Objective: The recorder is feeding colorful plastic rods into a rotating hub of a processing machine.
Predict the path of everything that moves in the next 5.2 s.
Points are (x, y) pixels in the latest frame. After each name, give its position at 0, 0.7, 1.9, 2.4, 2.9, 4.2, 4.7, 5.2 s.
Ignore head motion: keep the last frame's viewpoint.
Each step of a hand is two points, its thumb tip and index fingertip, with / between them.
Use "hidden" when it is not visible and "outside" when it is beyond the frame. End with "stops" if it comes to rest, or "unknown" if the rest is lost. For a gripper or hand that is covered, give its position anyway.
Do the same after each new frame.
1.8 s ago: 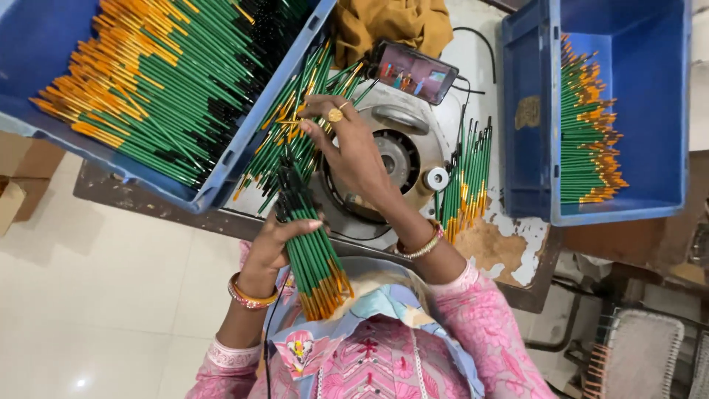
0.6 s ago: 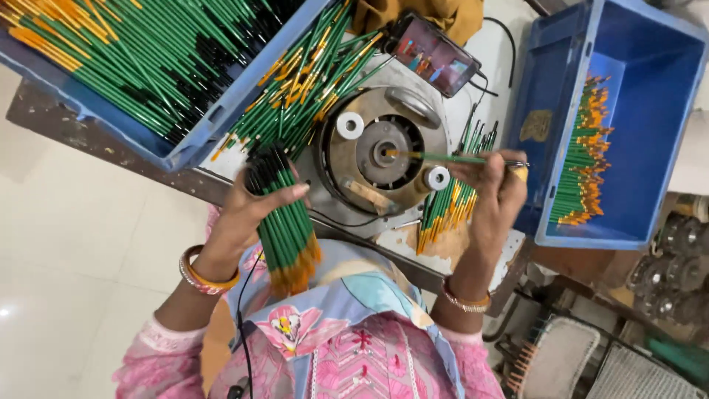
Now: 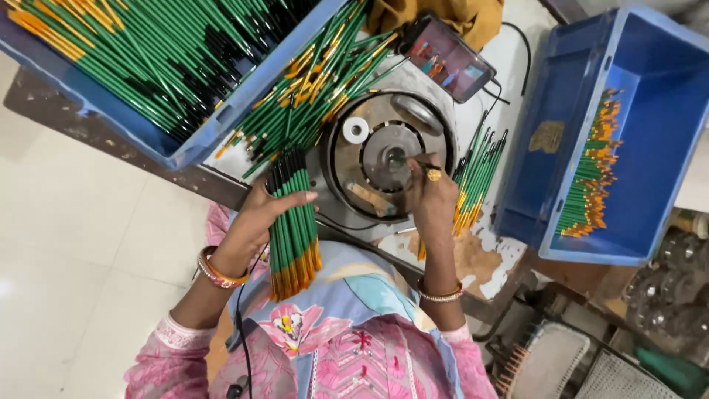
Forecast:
large bundle of green paintbrushes: (292, 229) (305, 233) (296, 228) (312, 227) (295, 219) (291, 213) (304, 205) (297, 179)
small bunch of green paintbrushes: (403, 163) (396, 209) (410, 169) (384, 217) (413, 165) (405, 156) (410, 146) (451, 160)
left hand: (311, 201)/(301, 180) (332, 226)/(317, 183) (317, 206)/(308, 185) (341, 231)/(339, 186) (315, 188)/(307, 175) (317, 187)/(312, 160) (322, 190)/(315, 159) (326, 167)/(304, 129)
right hand: (414, 166)/(415, 164) (394, 196)/(398, 188) (401, 169)/(409, 168) (396, 217)/(392, 208) (408, 173)/(415, 162) (405, 166)/(412, 152) (411, 156)/(413, 139) (411, 166)/(414, 159)

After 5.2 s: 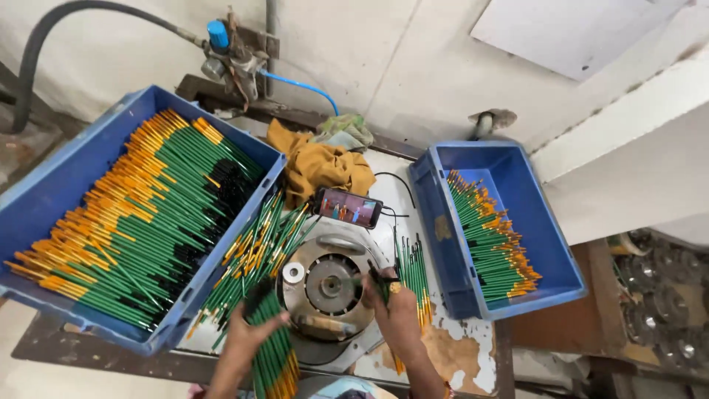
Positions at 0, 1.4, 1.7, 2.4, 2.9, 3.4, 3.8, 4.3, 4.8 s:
large bundle of green paintbrushes: (270, 344) (274, 347) (276, 360) (288, 356) (279, 356) (277, 357) (286, 355) (277, 358) (281, 359)
small bunch of green paintbrushes: (380, 285) (354, 280) (345, 289) (327, 330) (345, 285) (341, 284) (339, 326) (346, 286) (346, 283)
left hand: (291, 324)/(270, 300) (291, 322)/(274, 305) (290, 339)/(282, 321) (307, 351)/(292, 310) (291, 333)/(284, 318) (290, 341)/(282, 321) (308, 352)/(304, 312) (290, 339)/(283, 322) (296, 342)/(281, 318)
right hand: (352, 300)/(354, 294) (358, 293)/(360, 280) (348, 297)/(348, 283) (327, 321)/(332, 308) (352, 296)/(349, 278) (347, 294)/(347, 279) (332, 327)/(339, 315) (351, 297)/(351, 277) (348, 294)/(349, 280)

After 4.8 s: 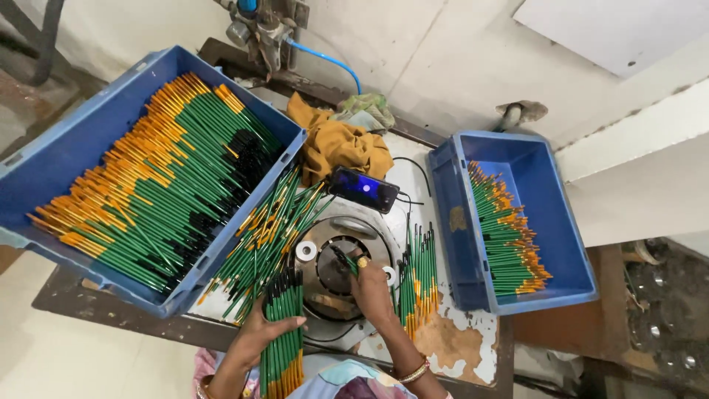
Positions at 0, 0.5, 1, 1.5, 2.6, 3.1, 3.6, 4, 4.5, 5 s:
small bunch of green paintbrushes: (349, 263) (378, 274) (345, 270) (338, 296) (349, 267) (386, 269) (346, 270) (359, 268) (349, 269) (347, 270)
left hand: (298, 319)/(283, 295) (302, 317)/(283, 295) (290, 317)/(281, 301) (298, 329)/(288, 301) (297, 319)/(287, 299) (308, 317)/(297, 290) (299, 321)/(292, 303) stops
right hand: (351, 274)/(352, 260) (358, 280)/(363, 270) (349, 282)/(352, 266) (334, 295)/(341, 277) (352, 277)/(356, 258) (358, 283)/(361, 274) (353, 283)/(355, 261) (350, 277)/(356, 268) (360, 281)/(362, 261) (352, 278)/(357, 256)

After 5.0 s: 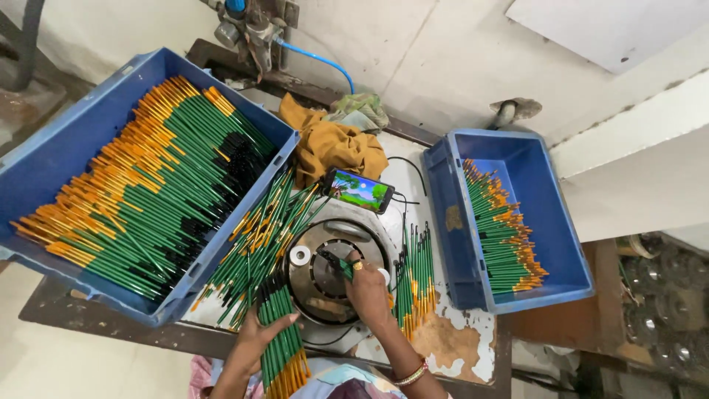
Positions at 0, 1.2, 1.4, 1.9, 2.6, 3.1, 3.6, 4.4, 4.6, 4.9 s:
small bunch of green paintbrushes: (343, 267) (345, 267) (345, 267) (376, 283) (347, 272) (340, 327) (357, 279) (338, 328) (398, 288) (356, 282)
left hand: (289, 312)/(284, 298) (290, 310)/(283, 297) (292, 318)/(284, 298) (301, 321)/(290, 295) (299, 324)/(291, 307) (314, 350)/(311, 322) (299, 335)/(294, 323) (315, 346)/(309, 315) (305, 335)/(297, 316) (298, 329)/(293, 314)
right hand: (349, 275)/(354, 253) (351, 282)/(354, 258) (352, 279)/(356, 255) (345, 296)/(349, 279) (351, 282)/(358, 256) (331, 331)/(336, 311) (361, 294)/(361, 269) (337, 328)/(343, 311) (364, 299)/(369, 282) (360, 295)/(358, 273)

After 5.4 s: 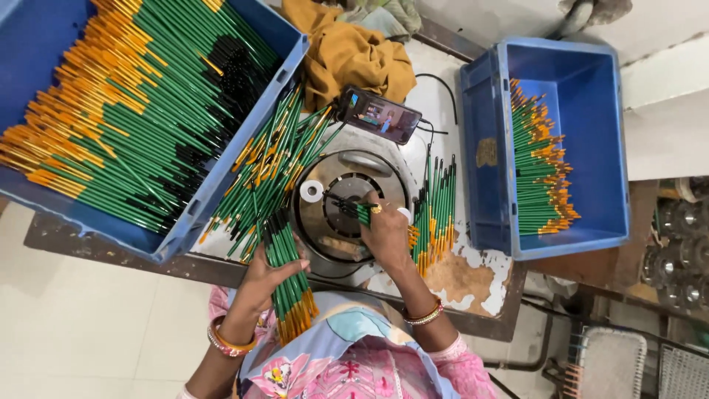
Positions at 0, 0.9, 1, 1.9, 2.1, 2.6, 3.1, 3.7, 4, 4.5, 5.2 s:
large bundle of green paintbrushes: (288, 278) (304, 277) (304, 278) (288, 275) (295, 276) (303, 277) (283, 281) (282, 279) stops
small bunch of green paintbrushes: (360, 212) (374, 235) (374, 238) (531, 199) hidden hidden hidden hidden hidden hidden hidden
small bunch of green paintbrushes: hidden hidden hidden hidden hidden (340, 267) (365, 213) (365, 207) (377, 236) (369, 211) (376, 201)
left hand: (304, 263)/(296, 241) (325, 276)/(320, 249) (325, 278)/(318, 249) (298, 261)/(294, 245) (311, 265)/(304, 248) (323, 278)/(319, 243) (293, 260)/(292, 249) (292, 260)/(291, 251) (307, 275)/(296, 244) (299, 259)/(294, 246) (303, 266)/(299, 249)
right hand: (363, 220)/(368, 201) (350, 228)/(357, 229) (346, 226)/(353, 225) (505, 208)/(512, 197) (461, 201)/(458, 191) (348, 254)/(353, 249) (387, 215)/(385, 210) (358, 209)/(363, 206) (357, 223)/(358, 223) (373, 212)/(377, 207) (365, 206)/(366, 199)

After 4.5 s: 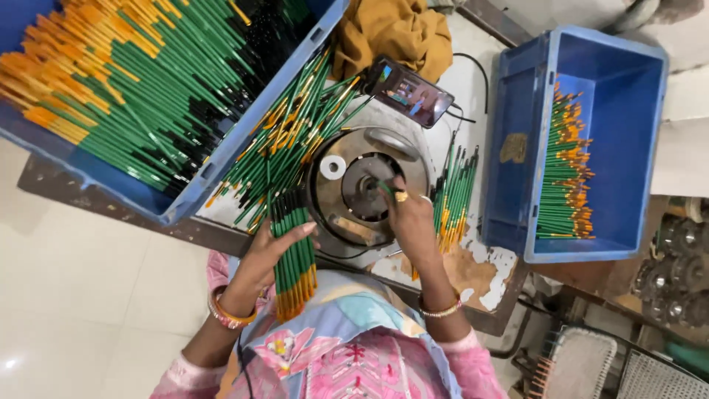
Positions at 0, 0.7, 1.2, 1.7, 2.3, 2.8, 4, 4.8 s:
large bundle of green paintbrushes: (292, 253) (295, 250) (291, 252) (293, 247) (308, 255) (291, 249) stops
small bunch of green paintbrushes: (387, 192) (395, 183) (431, 209) (381, 185) (354, 242) (384, 187) (392, 191) (402, 202)
left hand: (309, 233)/(305, 219) (312, 241)/(309, 222) (316, 234)/(309, 221) (309, 228)/(307, 217) (331, 259)/(324, 229) (309, 233)/(306, 223) (315, 233)/(312, 223) (314, 244)/(310, 226)
right hand: (391, 193)/(395, 189) (384, 187)/(385, 180) (409, 210)/(405, 203) (383, 193)/(386, 181) (357, 234)/(362, 225) (386, 196)/(386, 181) (396, 206)/(397, 185) (380, 198)/(383, 190)

